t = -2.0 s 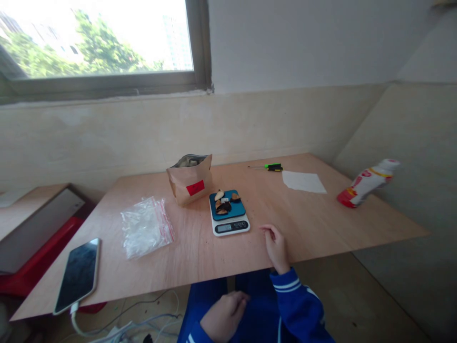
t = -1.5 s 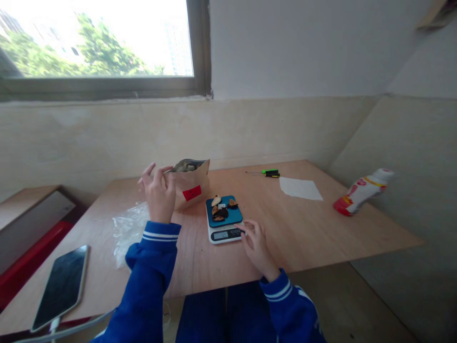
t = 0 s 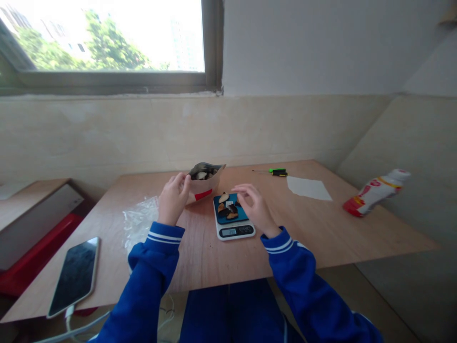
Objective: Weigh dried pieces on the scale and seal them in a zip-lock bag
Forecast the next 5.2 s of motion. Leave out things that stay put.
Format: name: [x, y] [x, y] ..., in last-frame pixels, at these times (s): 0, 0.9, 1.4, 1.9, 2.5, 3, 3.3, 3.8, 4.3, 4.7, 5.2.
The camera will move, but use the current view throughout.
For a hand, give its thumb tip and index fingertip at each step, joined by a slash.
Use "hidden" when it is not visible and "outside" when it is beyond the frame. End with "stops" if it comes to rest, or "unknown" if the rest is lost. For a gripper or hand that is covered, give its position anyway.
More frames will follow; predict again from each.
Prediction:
brown paper pouch with red label: [203, 185] [199, 193] [199, 192] [200, 193] [196, 192] [203, 188] stops
handful of brown dried pieces: hidden hidden hidden hidden [214, 193] [247, 206] [247, 205] [250, 204] [243, 188] [239, 196] [239, 197]
left hand: [189, 178]/[190, 182] [200, 203]/[203, 195] [202, 203]/[204, 194] [202, 204]/[205, 195] [196, 201]/[199, 195] [191, 189]/[193, 185] [191, 191]/[193, 186] [192, 192]/[194, 187] [193, 193]/[195, 188] [193, 194]/[195, 189] [195, 196]/[197, 191]

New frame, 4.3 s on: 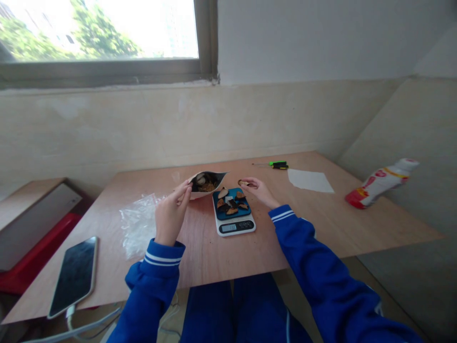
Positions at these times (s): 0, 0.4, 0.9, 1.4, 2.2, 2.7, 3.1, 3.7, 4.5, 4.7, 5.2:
brown paper pouch with red label: [203, 185] [202, 186] [200, 187] [197, 188] [197, 178] [192, 169] stops
clear zip-lock bag: hidden hidden hidden hidden hidden hidden hidden [153, 222] [196, 207] [210, 211] [190, 219]
handful of brown dried pieces: [243, 183] [239, 190] [239, 192] [239, 192] [239, 192] [239, 192] [239, 192] [239, 192] [239, 192] [239, 192] [240, 196]
left hand: [191, 190]/[192, 184] [190, 191]/[192, 185] [193, 193]/[195, 188] [195, 195]/[197, 189] [187, 184]/[184, 173] [177, 164]/[167, 148] [171, 191]/[156, 179] [163, 220]/[165, 224] [215, 226]/[213, 225] [193, 227]/[189, 231] [181, 221]/[180, 228]
right hand: [240, 185]/[241, 182] [234, 191]/[234, 189] [219, 179]/[214, 182] [209, 193]/[207, 193] [228, 175]/[220, 173] [288, 215]/[281, 211] [289, 215]/[282, 212] [284, 217]/[276, 212] [216, 220]/[210, 218] [230, 214]/[224, 217] [238, 208]/[233, 191]

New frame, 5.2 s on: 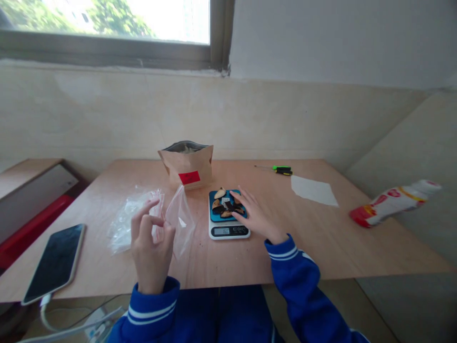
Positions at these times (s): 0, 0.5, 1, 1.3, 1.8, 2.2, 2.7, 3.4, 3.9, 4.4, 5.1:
clear zip-lock bag: [179, 221] [194, 203] [203, 203] [204, 203] [200, 202] [196, 205] [200, 208] [198, 208] [197, 208] [199, 210] [186, 212]
handful of brown dried pieces: [237, 199] [238, 202] [239, 198] [229, 191] hidden hidden hidden hidden hidden hidden hidden
tan dried slice: [227, 214] [227, 214] [227, 214] [227, 214] [227, 214] [232, 216] [215, 200] hidden hidden hidden hidden
small brown dried pieces: hidden hidden hidden hidden hidden [239, 196] [237, 198] [235, 201] [245, 196] [212, 196] hidden
left hand: [168, 222]/[166, 230] [182, 201]/[179, 210] [195, 191]/[194, 197] [199, 192]/[198, 197] [190, 194]/[189, 199] [185, 196]/[183, 203] [190, 198]/[189, 204] [187, 199]/[185, 204] [186, 198]/[183, 205] [191, 199]/[189, 206] [172, 201]/[169, 208]
right hand: [233, 212]/[230, 193] [235, 208]/[230, 203] [237, 198]/[234, 195] [234, 186]/[226, 186] [228, 195]/[221, 191] [231, 218]/[223, 208] [218, 187]/[214, 180] [231, 205]/[230, 197] [243, 198]/[239, 193] [211, 200]/[209, 189] [217, 210]/[211, 203]

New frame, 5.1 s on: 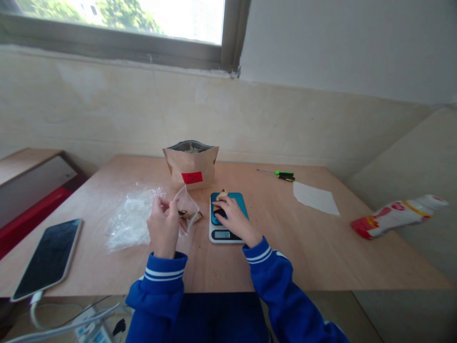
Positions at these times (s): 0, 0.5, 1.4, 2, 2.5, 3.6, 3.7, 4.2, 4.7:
clear zip-lock bag: [187, 213] [192, 214] [187, 216] [193, 217] [197, 219] [227, 225] [226, 225] [223, 237] [224, 232]
pale dried slice: [222, 195] hidden hidden [223, 197] [212, 186] hidden hidden hidden hidden
dark dried slice: [219, 211] [200, 193] hidden hidden hidden hidden hidden hidden hidden
left hand: [174, 201]/[171, 208] [181, 203]/[178, 209] [175, 202]/[171, 209] [182, 204]/[179, 211] [186, 205]/[182, 212] [206, 212]/[211, 213] [205, 213]/[207, 215] [195, 219]/[201, 222] [194, 214]/[201, 223]
right hand: [218, 212]/[213, 205] [201, 193]/[199, 181] [207, 199]/[205, 197] [219, 200]/[216, 195] [214, 188]/[208, 182] [247, 207]/[246, 217] [251, 211]/[245, 219] [253, 222]/[247, 219] [254, 225]/[247, 223]

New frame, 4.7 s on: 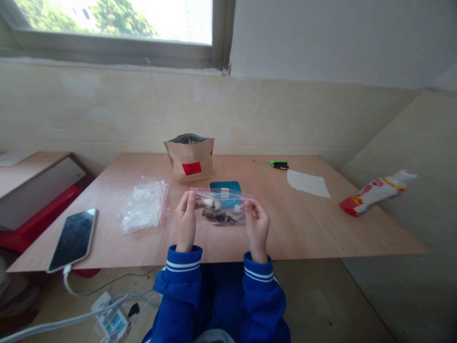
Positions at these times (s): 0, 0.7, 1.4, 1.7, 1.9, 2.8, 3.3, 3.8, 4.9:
clear zip-lock bag: [221, 209] [220, 214] [217, 218] stops
left hand: [195, 193]/[201, 202] [191, 202]/[194, 207] [190, 202]/[193, 209] [188, 202]/[191, 209] [187, 203]/[191, 210] [200, 207]/[199, 208] [199, 207]/[198, 208] [200, 207]/[203, 208] [197, 205]/[199, 208]
right hand: [246, 201]/[241, 202] [242, 203]/[239, 203] [247, 203]/[240, 207] [246, 204]/[238, 210] [241, 206]/[236, 208] [236, 206]/[233, 208] [237, 206]/[234, 209] [233, 208]/[231, 205] [242, 207]/[231, 213]

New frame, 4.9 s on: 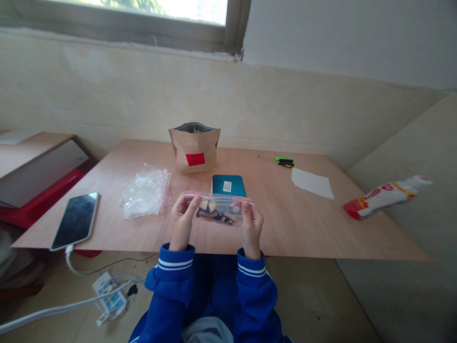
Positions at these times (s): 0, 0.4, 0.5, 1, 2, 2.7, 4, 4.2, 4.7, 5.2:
left hand: [200, 196]/[201, 200] [197, 195]/[197, 200] [197, 195]/[198, 199] [203, 196]/[203, 200] [207, 204]/[206, 201] [210, 204]/[208, 204] [218, 208]/[217, 207] [220, 209]/[219, 207] [219, 207]/[218, 206] [211, 206]/[216, 208]
right hand: [245, 202]/[233, 207] [247, 201]/[235, 200] [248, 201]/[236, 203] [248, 201]/[236, 204] [229, 205]/[227, 204] [230, 204]/[229, 204] [225, 206]/[224, 205] [226, 205]/[225, 208] [227, 203]/[226, 203] [233, 203]/[229, 210]

